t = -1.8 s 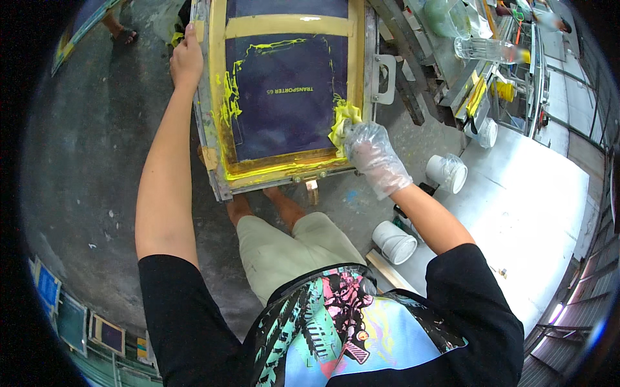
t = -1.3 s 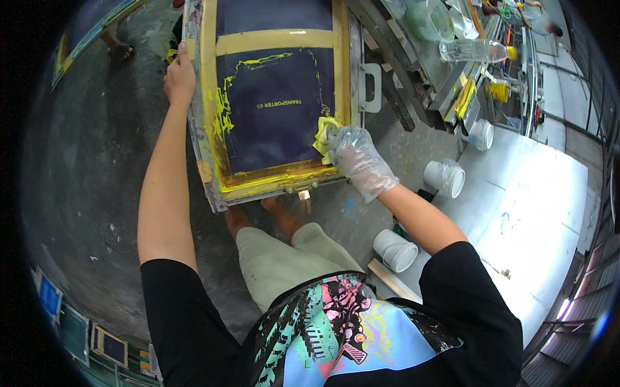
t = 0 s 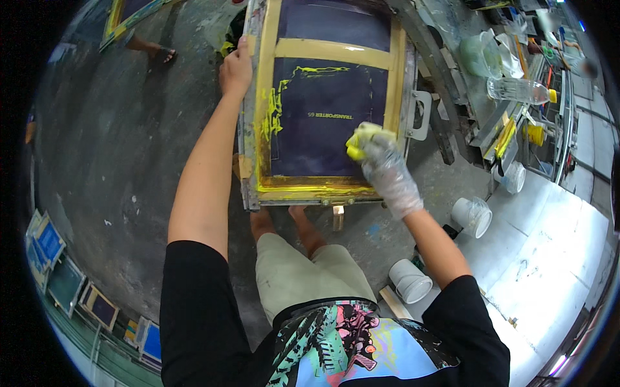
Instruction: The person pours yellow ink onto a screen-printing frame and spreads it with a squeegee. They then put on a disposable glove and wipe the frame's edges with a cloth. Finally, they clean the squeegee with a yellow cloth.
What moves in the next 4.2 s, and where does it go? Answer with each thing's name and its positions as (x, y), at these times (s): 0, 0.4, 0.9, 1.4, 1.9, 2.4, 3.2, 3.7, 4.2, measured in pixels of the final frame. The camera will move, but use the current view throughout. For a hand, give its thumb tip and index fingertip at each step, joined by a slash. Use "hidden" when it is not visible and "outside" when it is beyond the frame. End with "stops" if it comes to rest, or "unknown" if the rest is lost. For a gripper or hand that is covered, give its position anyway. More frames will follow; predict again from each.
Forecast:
yellow ink-stained cloth: (363, 141) (357, 142) (360, 149) (321, 95) (343, 48) (305, 51) (361, 119) (373, 137) (371, 145)
right hand: (368, 153)/(362, 134) (375, 144)/(364, 121) (376, 148)/(366, 125) (339, 91)/(333, 83) (344, 60)/(337, 53) (313, 69)/(308, 57) (375, 126)/(364, 113) (392, 148)/(386, 126) (388, 151)/(384, 132)

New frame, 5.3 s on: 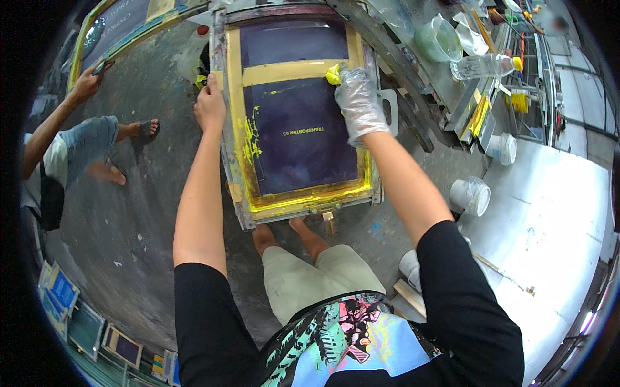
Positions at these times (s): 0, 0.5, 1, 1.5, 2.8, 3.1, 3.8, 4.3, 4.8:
yellow ink-stained cloth: (334, 74) (294, 75) (244, 155) (251, 175) (256, 179) (243, 105) (249, 157) (252, 178) (255, 177)
right hand: (339, 81)/(335, 79) (295, 89)/(291, 78) (258, 151)/(244, 141) (264, 172)/(252, 162) (263, 183)/(254, 167) (256, 112)/(252, 108) (257, 154)/(249, 146) (259, 171)/(253, 163) (265, 164)/(255, 153)

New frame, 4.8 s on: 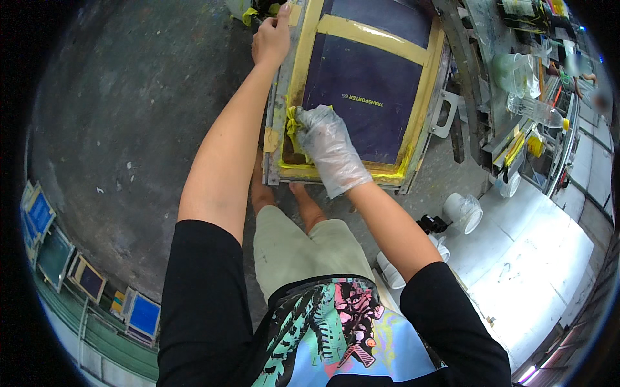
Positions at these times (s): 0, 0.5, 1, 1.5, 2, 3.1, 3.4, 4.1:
yellow ink-stained cloth: (294, 129) (311, 110) (390, 140) (395, 148) (400, 146) (398, 145) (378, 161) (281, 164)
left hand: (285, 8)/(280, 27) (286, 7)/(280, 24) (285, 7)/(276, 19) (280, 7)/(269, 18) (280, 8)/(268, 19) (281, 3)/(268, 12) stops
right hand: (309, 118)/(303, 103) (324, 95)/(320, 85) (393, 138)/(388, 131) (415, 142)/(414, 132) (415, 142)/(413, 132) (411, 147)/(403, 127) (395, 166)/(385, 145) (293, 169)/(293, 154)

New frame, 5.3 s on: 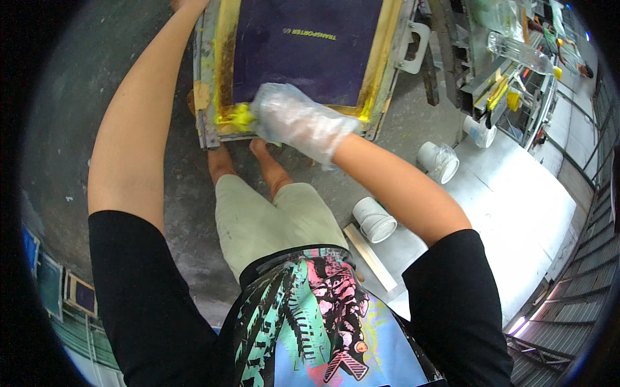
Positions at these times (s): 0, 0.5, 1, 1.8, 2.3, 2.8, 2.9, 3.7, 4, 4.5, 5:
yellow ink-stained cloth: (241, 117) (368, 66) (357, 110) (359, 115) (217, 117) (358, 119) (358, 116) (362, 115) (366, 103) (366, 99) (360, 102)
right hand: (265, 123)/(267, 116) (386, 71)/(376, 61) (377, 118)/(377, 110) (373, 125)/(372, 118) (240, 125)/(241, 118) (374, 123)/(374, 117) (379, 111)/(381, 104) (382, 105)/(379, 99) (389, 93)/(380, 82) (382, 95)/(383, 89) (375, 112)/(370, 104)

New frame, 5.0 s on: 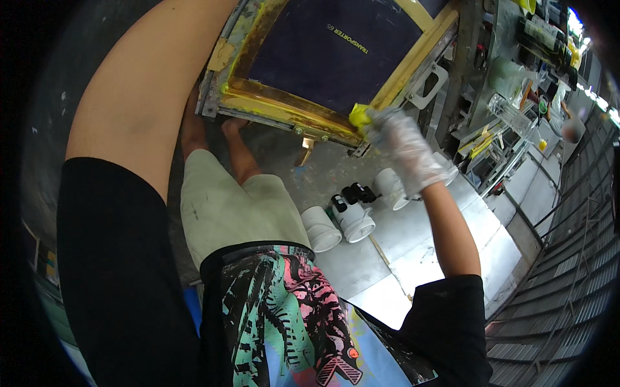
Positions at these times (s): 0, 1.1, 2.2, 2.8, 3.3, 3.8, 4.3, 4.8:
yellow ink-stained cloth: (360, 117) (344, 122) (231, 80) (228, 77) (230, 63) (247, 22) (335, 113) (296, 93)
right hand: (372, 130)/(369, 122) (347, 132)/(350, 130) (247, 88)/(245, 77) (243, 84)/(239, 76) (246, 64)/(244, 55) (251, 31)/(257, 16) (360, 114)/(356, 94) (309, 106)/(307, 89)

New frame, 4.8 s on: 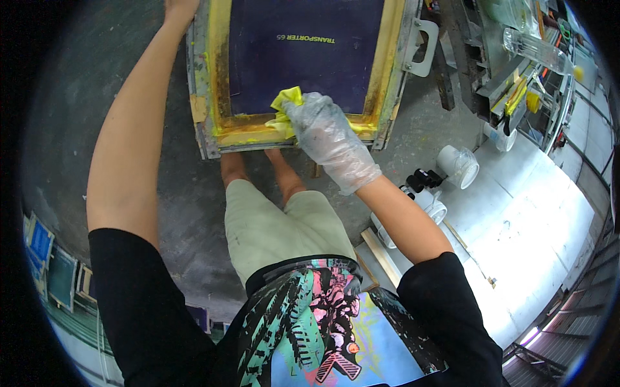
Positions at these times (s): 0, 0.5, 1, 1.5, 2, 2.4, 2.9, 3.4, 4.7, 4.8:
yellow ink-stained cloth: (287, 110) (362, 67) (350, 104) (357, 73) (359, 77) (371, 79) (378, 75) (363, 115) (350, 124) (363, 130)
right hand: (305, 117)/(296, 102) (378, 79)/(380, 57) (377, 111)/(368, 100) (384, 84)/(378, 78) (389, 87)/(376, 73) (392, 96)/(388, 84) (397, 84)/(393, 80) (383, 125)/(380, 123) (375, 141)/(362, 122) (384, 148)/(373, 125)

